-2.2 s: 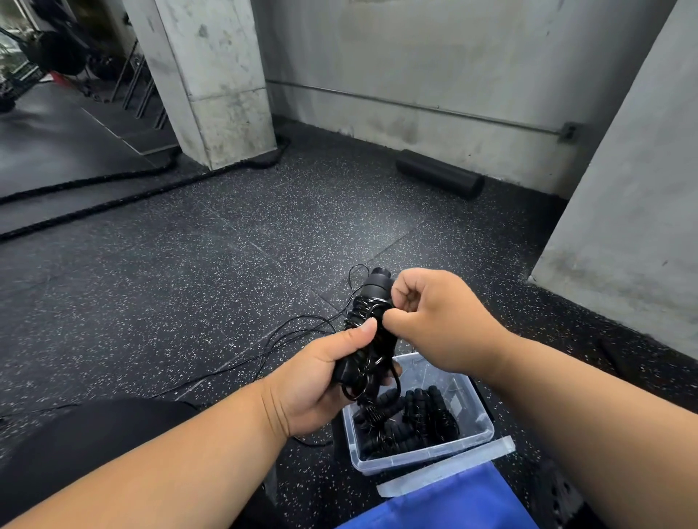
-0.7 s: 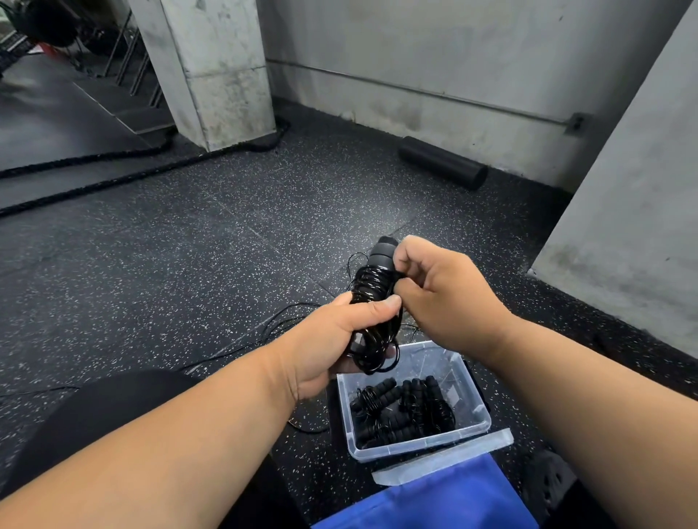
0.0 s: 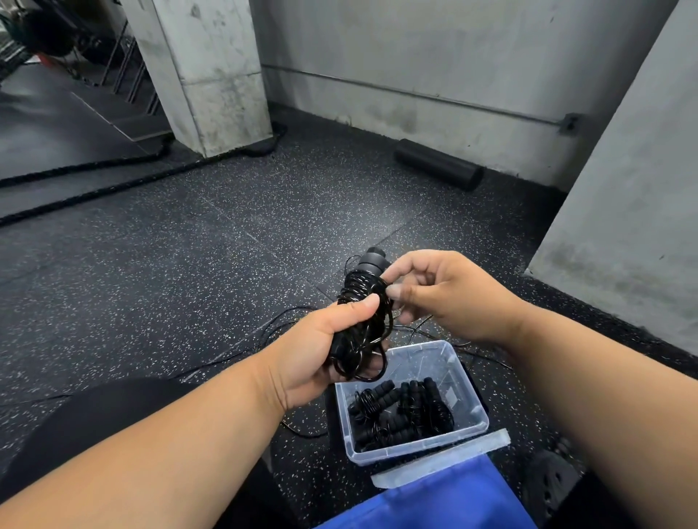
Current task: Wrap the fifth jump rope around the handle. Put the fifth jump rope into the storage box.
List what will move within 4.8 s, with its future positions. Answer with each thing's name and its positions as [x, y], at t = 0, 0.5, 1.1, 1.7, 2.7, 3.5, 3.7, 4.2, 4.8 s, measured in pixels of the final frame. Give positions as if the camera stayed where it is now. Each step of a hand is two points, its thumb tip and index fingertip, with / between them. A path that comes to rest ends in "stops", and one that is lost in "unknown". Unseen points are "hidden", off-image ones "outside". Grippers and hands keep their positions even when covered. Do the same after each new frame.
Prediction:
black jump rope with foam handles: [361, 313] [368, 324] [373, 303] [370, 302] [361, 315] [391, 336] [399, 378] [376, 413] [369, 415]
left hand: [379, 304]/[393, 317] [396, 320]/[390, 329] [384, 301]/[405, 325] [384, 302]/[408, 313] [376, 299]/[394, 321] [354, 297]/[352, 302] [366, 302]/[365, 309] [359, 311]/[356, 317] [360, 303]/[356, 311]
right hand: [391, 291]/[384, 285] [395, 311]/[395, 311] [416, 264]/[424, 261] [395, 250]/[399, 243] [393, 276]/[389, 280] [385, 304]/[388, 322] [387, 351]/[399, 369] [375, 391]/[390, 392] [374, 336]/[380, 344]

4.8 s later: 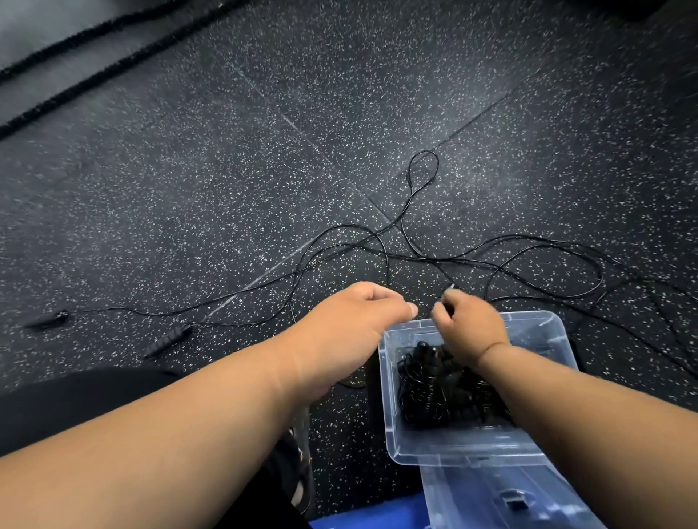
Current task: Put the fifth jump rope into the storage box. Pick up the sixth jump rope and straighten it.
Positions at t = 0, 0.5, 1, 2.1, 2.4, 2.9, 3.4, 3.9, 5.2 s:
black jump rope with foam handles: [542, 275] [542, 275] [542, 275] [542, 275] [542, 275] [521, 276] [431, 236] [374, 226] [482, 363]
left hand: [419, 307]/[411, 310] [416, 282]/[411, 288] [426, 274]/[422, 277] [419, 272]/[421, 274] [425, 275]/[427, 276] [436, 275]/[433, 278] [422, 266]/[388, 234] [382, 254]/[381, 280] unknown
right hand: [439, 305]/[448, 318] [466, 307]/[457, 303] [458, 306]/[457, 302] [491, 286]/[495, 285] [486, 286]/[485, 290] [467, 296]/[463, 293] [417, 217]/[424, 201] [354, 264]/[340, 222] unknown

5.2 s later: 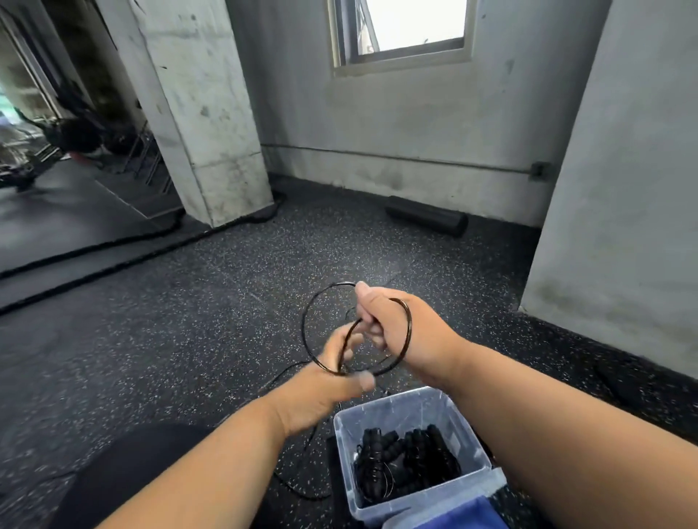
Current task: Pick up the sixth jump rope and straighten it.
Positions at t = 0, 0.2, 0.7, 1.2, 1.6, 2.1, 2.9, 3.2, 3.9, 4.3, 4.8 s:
black jump rope with foam handles: [358, 325] [363, 312] [348, 309] [380, 308] [357, 322] [335, 342] [370, 366] [354, 381] [330, 387] [355, 324] [381, 320]
left hand: [387, 379]/[374, 328] [413, 377]/[421, 377] [333, 257]/[335, 286] [405, 358]/[415, 351] [363, 298]/[367, 345] [311, 206]/[331, 232] [374, 425]/[389, 413] [360, 381]/[362, 411] [278, 299]/[304, 313] [325, 333]/[365, 351] [329, 332]/[332, 374]
right hand: [358, 283]/[369, 323] [367, 262]/[365, 296] [356, 334]/[328, 345] [380, 245]/[387, 283] [385, 251]/[354, 268] [328, 355]/[328, 393] [359, 277]/[352, 308] [390, 258]/[375, 281] [317, 390]/[314, 392] [347, 303]/[331, 321] [376, 289]/[363, 304]

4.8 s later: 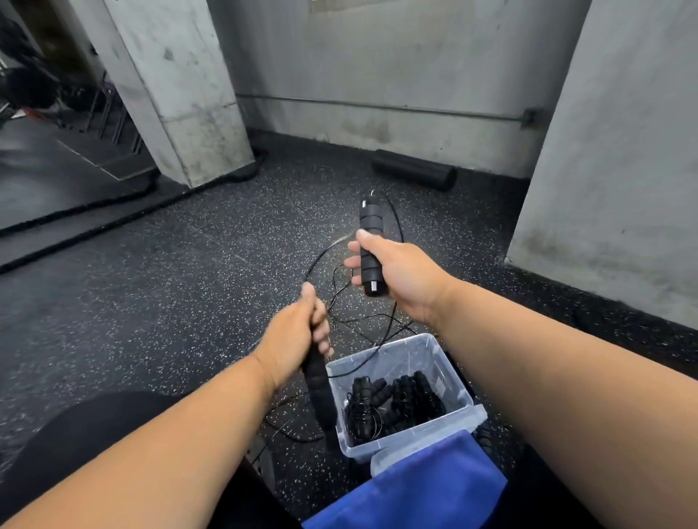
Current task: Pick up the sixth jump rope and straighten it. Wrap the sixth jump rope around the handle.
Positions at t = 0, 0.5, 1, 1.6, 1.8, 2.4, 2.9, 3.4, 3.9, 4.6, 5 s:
black jump rope with foam handles: [365, 267] [332, 338] [315, 353] [348, 345] [345, 359] [308, 256] [313, 323] [348, 313] [323, 352] [337, 317] [309, 301]
left hand: [311, 281]/[315, 322] [267, 280]/[288, 297] [253, 283]/[280, 302] [352, 370]/[343, 368] [355, 389]/[353, 384] [336, 272]/[330, 279] [314, 366]/[301, 337] [350, 361]/[340, 320] [321, 368]/[326, 340] [352, 356]/[337, 304] [319, 328]/[307, 290]
right hand: [358, 234]/[346, 251] [325, 320]/[308, 340] [305, 360]/[300, 358] [380, 358]/[374, 349] [378, 366]/[362, 355] [299, 361]/[304, 371] [341, 303]/[360, 295] [352, 305]/[354, 307] [324, 338]/[329, 334] [358, 319]/[353, 321] [327, 344]/[333, 352]

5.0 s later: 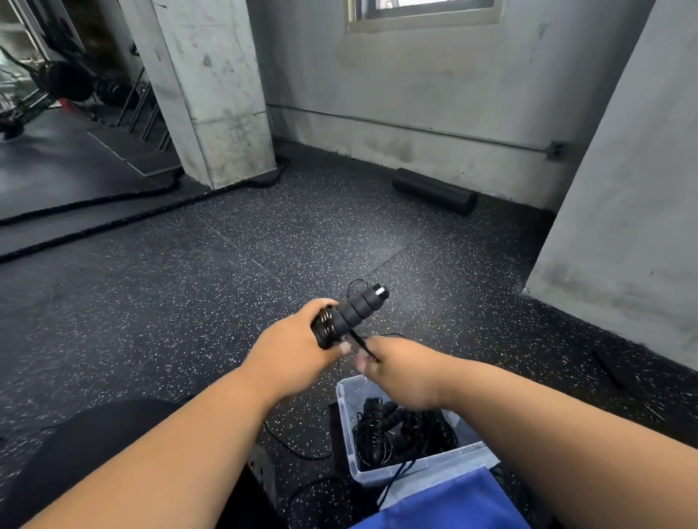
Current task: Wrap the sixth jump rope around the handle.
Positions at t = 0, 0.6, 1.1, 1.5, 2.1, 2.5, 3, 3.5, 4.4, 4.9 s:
black jump rope with foam handles: [344, 319] [377, 337] [365, 313] [345, 309] [388, 373] [343, 310] [382, 381] [337, 312] [362, 332] [341, 315]
left hand: [352, 346]/[342, 307] [384, 380]/[386, 321] [382, 357]/[374, 305] [356, 343]/[348, 310] [386, 417]/[399, 354] [357, 344]/[334, 283] [374, 424]/[394, 367] [353, 337]/[338, 324] [372, 370]/[358, 295] [372, 338]/[354, 309]
right hand: [359, 364]/[364, 373] [372, 309]/[389, 326] [381, 310]/[386, 323] [365, 346]/[367, 348] [375, 341]/[392, 338] [363, 351]/[383, 362] [379, 328]/[407, 333] [375, 344]/[394, 361] [388, 394]/[402, 386] [378, 375]/[391, 360]

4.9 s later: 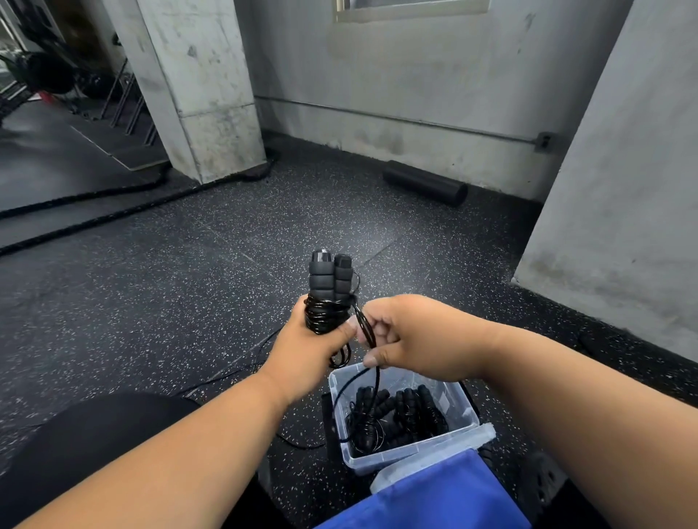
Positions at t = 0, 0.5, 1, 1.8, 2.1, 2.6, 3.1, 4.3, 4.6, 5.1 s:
black jump rope with foam handles: [329, 303] [320, 301] [330, 306] [345, 309] [340, 315] [380, 413] [375, 343] [331, 315] [347, 351] [360, 319]
left hand: [360, 325]/[342, 297] [343, 308]/[338, 309] [353, 313]/[356, 318] [361, 324]/[365, 325] [358, 344]/[342, 301] [360, 445]/[379, 399] [392, 379]/[364, 297] [347, 333]/[333, 302] [357, 385]/[355, 343] [376, 346]/[352, 289]
right hand: [365, 361]/[378, 346] [387, 278]/[388, 289] [379, 291]/[388, 321] [366, 316]/[365, 326] [364, 330]/[384, 331] [371, 392]/[380, 367] [362, 326]/[365, 335] [398, 292]/[405, 319] [378, 357]/[393, 373] [371, 353]/[389, 369]

